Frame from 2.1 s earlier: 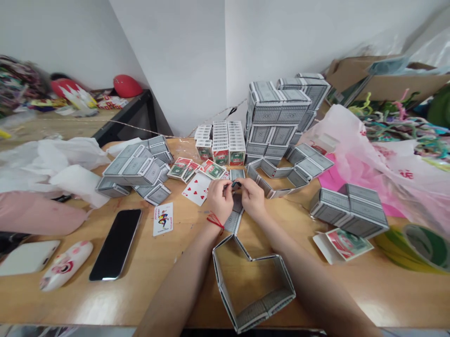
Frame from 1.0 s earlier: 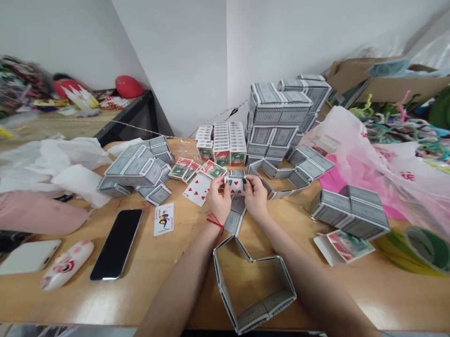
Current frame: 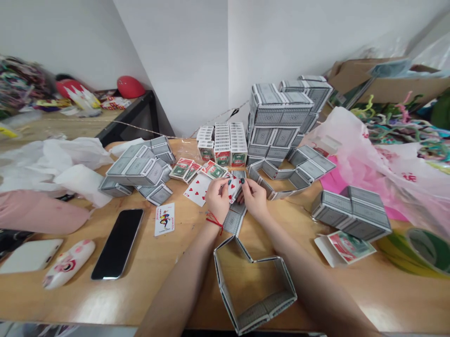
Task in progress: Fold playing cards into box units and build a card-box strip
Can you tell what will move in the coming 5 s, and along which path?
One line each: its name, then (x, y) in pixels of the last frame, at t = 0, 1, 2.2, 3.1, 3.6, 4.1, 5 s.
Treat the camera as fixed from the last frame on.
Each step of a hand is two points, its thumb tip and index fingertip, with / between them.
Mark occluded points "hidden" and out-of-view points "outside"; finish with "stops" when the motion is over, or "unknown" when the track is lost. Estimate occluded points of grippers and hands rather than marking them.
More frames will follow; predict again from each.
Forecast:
left hand: (227, 185)/(230, 182) (228, 183)/(225, 181) (228, 182)/(222, 180) (226, 182)/(224, 179) (227, 183)/(226, 180) (222, 180)/(218, 176) (223, 180)/(222, 174)
right hand: (243, 182)/(237, 184) (238, 187)/(235, 177) (242, 184)/(242, 180) (242, 183)/(241, 172) (244, 185)/(241, 172) (235, 188)/(236, 187) (227, 198)/(227, 196)

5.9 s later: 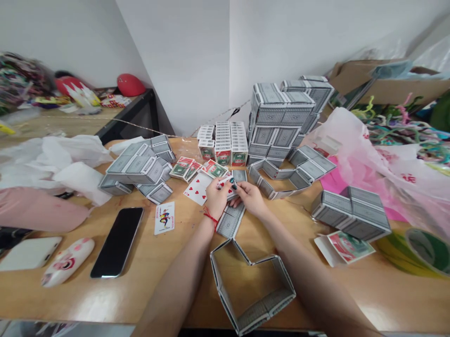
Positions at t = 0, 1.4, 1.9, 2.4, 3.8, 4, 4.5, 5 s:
right hand: (233, 187)/(233, 190) (239, 182)/(238, 181) (238, 185)/(237, 182) (239, 186)/(238, 181) (239, 184)/(238, 182) (241, 185)/(239, 180) (240, 186)/(238, 182) (239, 188)/(238, 186)

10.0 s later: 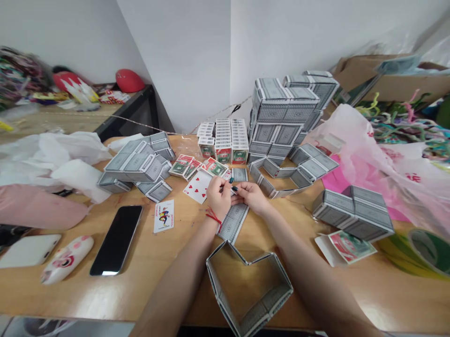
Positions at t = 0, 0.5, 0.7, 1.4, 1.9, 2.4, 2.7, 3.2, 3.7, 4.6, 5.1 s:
left hand: (229, 182)/(227, 190) (232, 181)/(233, 184) (234, 182)/(235, 183) (233, 184)/(235, 183) (230, 185)/(233, 184) (226, 190)/(234, 182) (230, 190)/(238, 180) (231, 185)/(233, 183) (230, 183)/(230, 183) stops
right hand: (234, 188)/(235, 192) (240, 186)/(235, 185) (241, 184)/(237, 183) (242, 181)/(242, 184) (242, 183)/(239, 186) (243, 184)/(238, 186) (245, 182)/(241, 184) (240, 182)/(242, 181) (239, 184)/(236, 186) (239, 187)/(232, 182) (238, 185)/(234, 183)

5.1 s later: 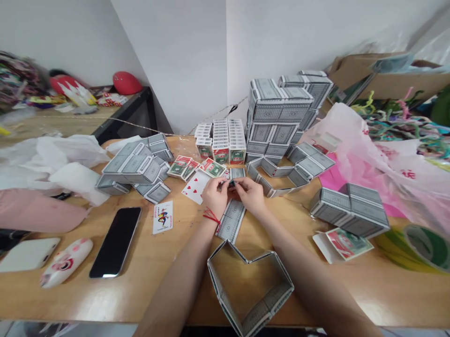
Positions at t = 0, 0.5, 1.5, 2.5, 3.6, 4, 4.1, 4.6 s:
right hand: (236, 185)/(232, 183) (240, 182)/(236, 182) (242, 182)/(238, 183) (244, 181)/(240, 181) (245, 182)/(239, 181) (245, 187)/(236, 181) (245, 188)/(236, 181) (240, 183)/(237, 177)

